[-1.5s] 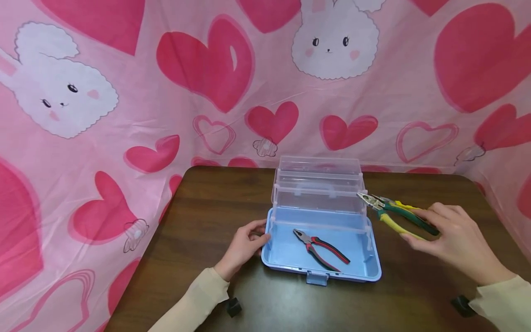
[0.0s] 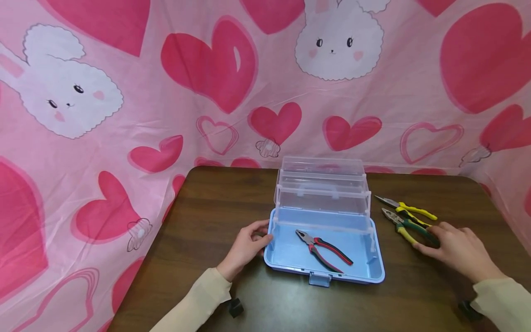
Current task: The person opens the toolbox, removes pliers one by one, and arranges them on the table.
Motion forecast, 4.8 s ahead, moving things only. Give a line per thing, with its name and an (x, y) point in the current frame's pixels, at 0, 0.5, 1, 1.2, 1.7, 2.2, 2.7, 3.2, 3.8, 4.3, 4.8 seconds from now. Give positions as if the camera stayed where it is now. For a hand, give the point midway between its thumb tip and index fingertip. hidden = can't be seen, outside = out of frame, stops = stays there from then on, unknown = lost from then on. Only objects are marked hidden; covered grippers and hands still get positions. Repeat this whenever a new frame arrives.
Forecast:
right hand: (427, 242) (427, 245) (431, 241) (428, 239) (410, 236) (392, 235) (369, 240) (345, 249) (338, 265) (337, 268) (334, 265)

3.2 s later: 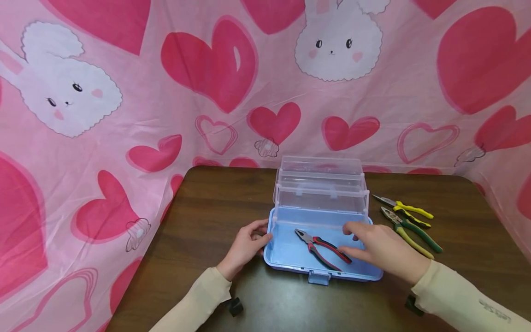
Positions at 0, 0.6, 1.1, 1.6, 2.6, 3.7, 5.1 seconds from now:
red and black pliers: (321, 248) (321, 248) (321, 248) (320, 248) (324, 248) (366, 246) (398, 239)
right hand: (345, 248) (337, 264) (336, 267) (333, 263) (334, 261) (392, 260) (410, 255)

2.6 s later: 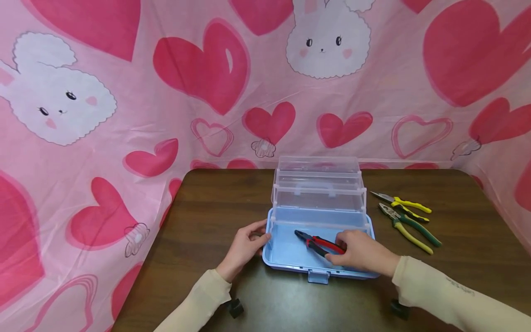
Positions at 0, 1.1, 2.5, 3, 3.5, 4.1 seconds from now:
red and black pliers: (323, 246) (364, 243) (397, 235) stops
right hand: (333, 260) (390, 256) (409, 251) (406, 255) (408, 257) (418, 248)

